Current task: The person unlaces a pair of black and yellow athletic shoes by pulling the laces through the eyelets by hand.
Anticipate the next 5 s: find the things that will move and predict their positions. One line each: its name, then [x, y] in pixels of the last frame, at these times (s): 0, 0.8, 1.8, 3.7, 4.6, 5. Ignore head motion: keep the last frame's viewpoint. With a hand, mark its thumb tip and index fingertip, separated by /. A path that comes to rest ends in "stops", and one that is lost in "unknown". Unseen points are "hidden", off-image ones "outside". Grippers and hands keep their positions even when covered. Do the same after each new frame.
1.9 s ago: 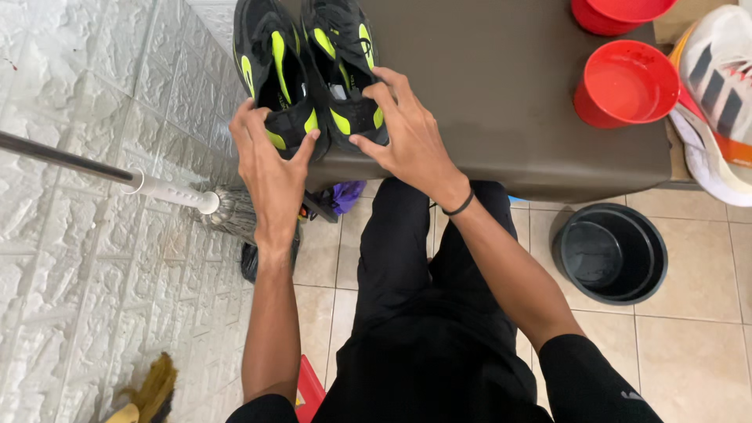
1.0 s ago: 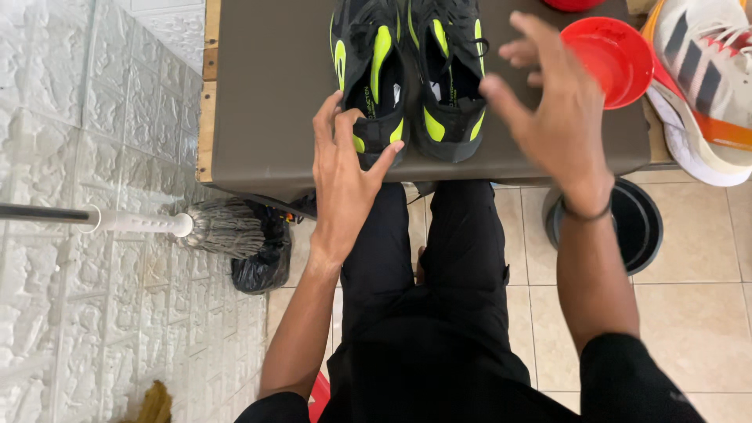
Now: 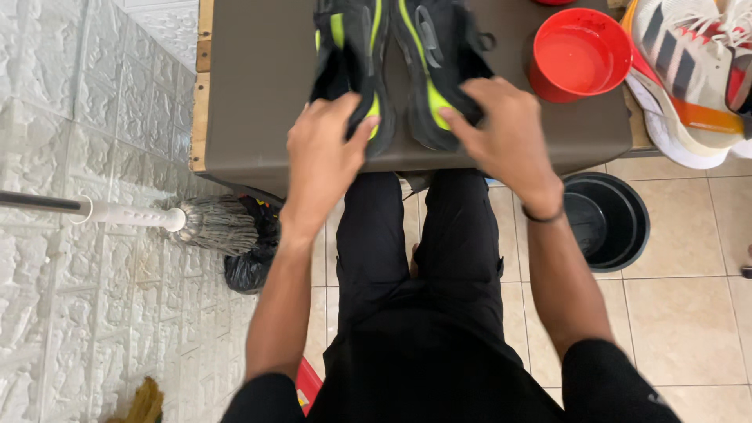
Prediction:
black and yellow athletic shoe: [353, 59] [352, 73] [329, 65] [332, 72] stops
black and yellow athletic shoe: [443, 56] [511, 70] [426, 65] [429, 78] [428, 75] [441, 82]
black shoelace: [479, 38] hidden [446, 48] [412, 27] [430, 33] [441, 29]
left hand: [374, 123]/[356, 123] [298, 150]/[313, 127] [362, 120]/[357, 133] [404, 58]/[391, 45] [405, 59]/[409, 19] [429, 46]/[428, 53]
right hand: [439, 117]/[459, 102] [584, 143]/[536, 116] [417, 154]/[435, 132] [417, 23]/[426, 43] [428, 18]/[430, 19] [441, 14]/[456, 28]

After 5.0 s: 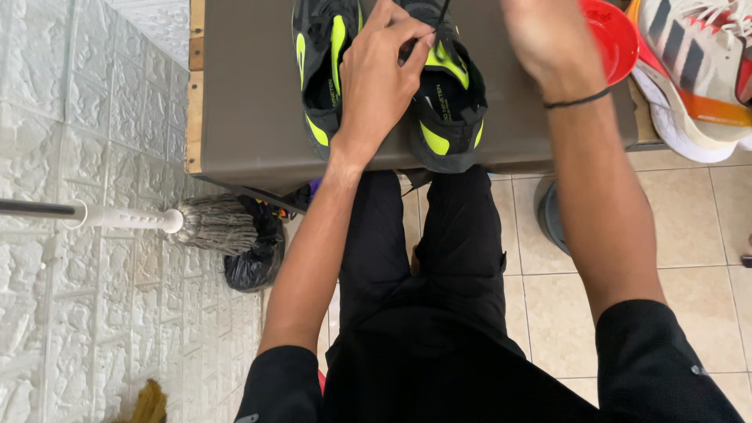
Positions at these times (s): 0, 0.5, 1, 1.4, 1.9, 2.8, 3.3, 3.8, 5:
black shoelace: [442, 16] [426, 27] [392, 32] [424, 36] [442, 68] [420, 30] [423, 38] [418, 39] [430, 30]
left hand: [430, 35]/[429, 42] [393, 6]/[389, 23] outside [366, 19]/outside [421, 66]/[412, 40] [396, 68]/[421, 17] [417, 60]/[425, 15] [407, 56]/[406, 19] [435, 36]/[401, 48]
right hand: [443, 0]/[458, 15] [469, 17]/[510, 31] [454, 57]/[447, 45] [443, 70]/[455, 60] [573, 50]/[547, 121] [437, 53]/[434, 31] [419, 54]/[436, 33] [445, 32]/[434, 28] [424, 59]/[424, 61]

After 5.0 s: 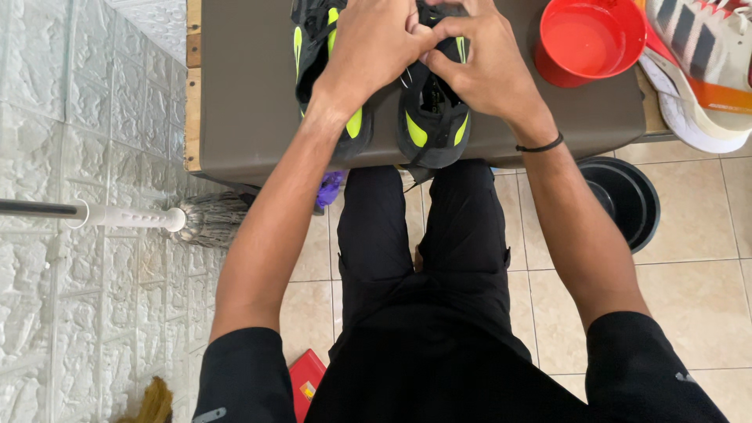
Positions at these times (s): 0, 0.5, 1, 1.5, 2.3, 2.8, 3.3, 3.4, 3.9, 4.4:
black shoelace: [425, 21] [417, 19] [425, 28] [419, 25] [421, 12] [392, 12] [411, 6] [407, 6] [393, 5] [409, 15]
left hand: [431, 28]/[396, 40] [387, 32]/[401, 45] [411, 39]/[394, 45] [422, 35]/[411, 44] [408, 5]/[409, 28] outside/[362, 22] outside/[380, 0] outside outside/[330, 8] [395, 22]/[390, 28]
right hand: [419, 51]/[419, 53] [415, 54]/[427, 50] [423, 53]/[433, 51] [418, 54]/[434, 57] [425, 50]/[444, 47] [419, 56]/[436, 54] [436, 43]/[455, 47] [439, 39]/[458, 44] [423, 43]/[442, 46] [417, 37]/[434, 44]

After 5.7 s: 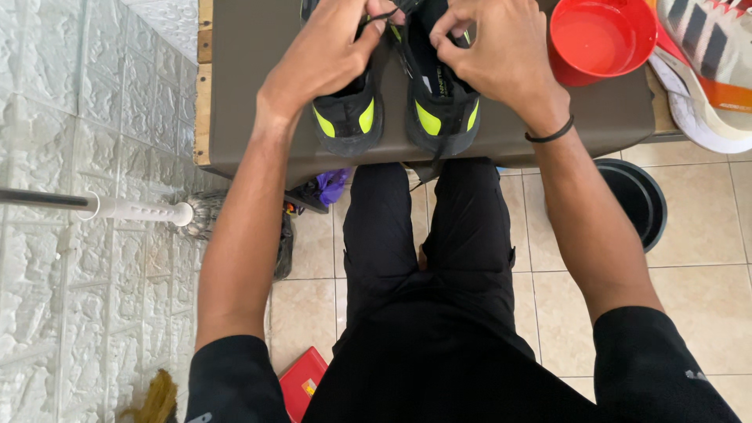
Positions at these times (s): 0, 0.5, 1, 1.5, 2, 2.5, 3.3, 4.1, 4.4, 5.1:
black and yellow athletic shoe: [438, 61] [436, 59] [454, 59] [449, 44] [462, 51] [473, 55] [474, 50] [475, 48] [461, 50] [460, 48]
black shoelace: [385, 15] [423, 5] [423, 5] [423, 5] [423, 5] [486, 31] [496, 28] [509, 35] [491, 39] [519, 47]
left hand: [380, 18]/[386, 29] [365, 18]/outside [439, 51]/[448, 49] [484, 40]/[481, 32] [484, 91]/[482, 65] [497, 96]/[496, 65] [500, 91]/[501, 55] [502, 91]/[505, 53] [485, 84]/[477, 51] [482, 82]/[481, 52]
right hand: [450, 39]/[436, 42] [457, 70]/[464, 21] [481, 50]/[477, 34] [493, 42]/[494, 50] [480, 51]/[488, 39] [520, 46]/[522, 57] [524, 49]/[524, 51] [535, 52]/[526, 58] [484, 68]/[494, 48] [542, 67]/[540, 95]

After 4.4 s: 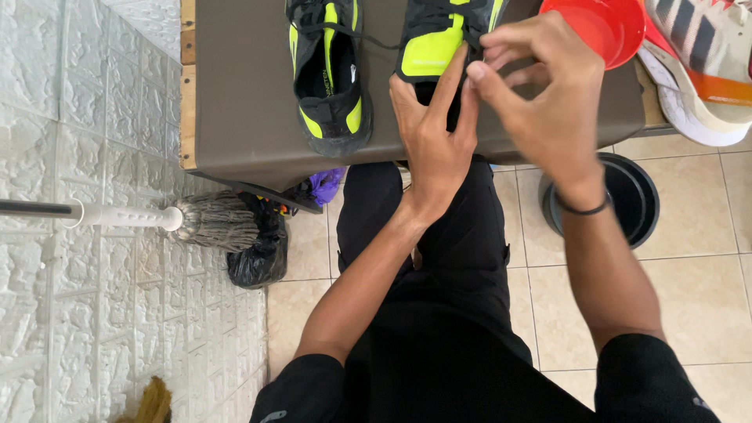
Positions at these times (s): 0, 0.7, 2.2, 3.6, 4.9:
black and yellow athletic shoe: [444, 47] [443, 45] [449, 41] [453, 39] [467, 46]
black shoelace: [474, 35] [501, 43] [571, 21] [462, 9] [467, 10]
left hand: [469, 81]/[460, 48] [466, 80]/[464, 48] [493, 73]/[471, 38] [446, 66]/[441, 51] [440, 45]/[454, 41]
right hand: [467, 65]/[477, 44] [524, 64]/[523, 92] [663, 36]/[619, 57] [476, 38]/[501, 15] [514, 48]/[492, 0]

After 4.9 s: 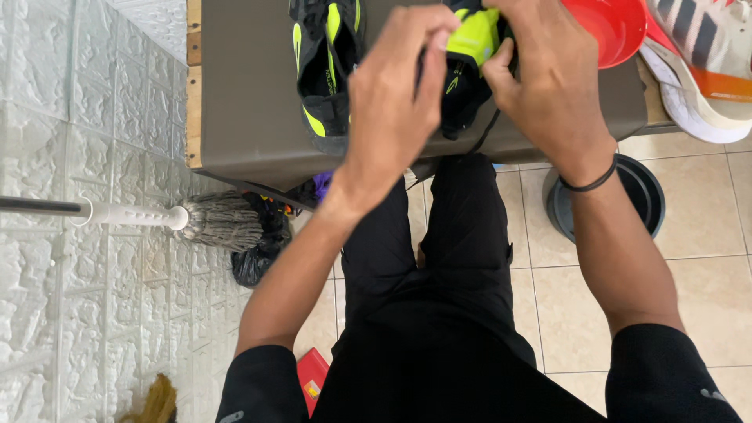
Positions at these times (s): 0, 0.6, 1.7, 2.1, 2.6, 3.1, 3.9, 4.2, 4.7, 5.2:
black and yellow athletic shoe: [468, 42] [467, 42] [466, 47] [468, 46] [475, 51] [472, 61] [414, 90] [429, 108] [445, 104] [422, 105]
black shoelace: [468, 7] [472, 8] [470, 12] [474, 8] [486, 22] [498, 46] [464, 96] [417, 78] [316, 116] [323, 97]
left hand: [441, 41]/[454, 37] [411, 73]/[435, 30] [424, 70]/[452, 11] [422, 64]/[449, 24] [430, 71]/[457, 32] [419, 70]/[458, 30] [378, 96]/[389, 82] [445, 80]/[412, 90] [91, 94]/[137, 142] [211, 99]/[139, 60]
right hand: [515, 45]/outside [510, 49]/[470, 31] [498, 61]/[453, 36] [506, 56]/[486, 20] [505, 54]/[514, 45] [500, 75]/[513, 78] [699, 76]/[601, 94] [448, 138]/[466, 100] [481, 117]/[500, 100] [449, 132]/[453, 81]

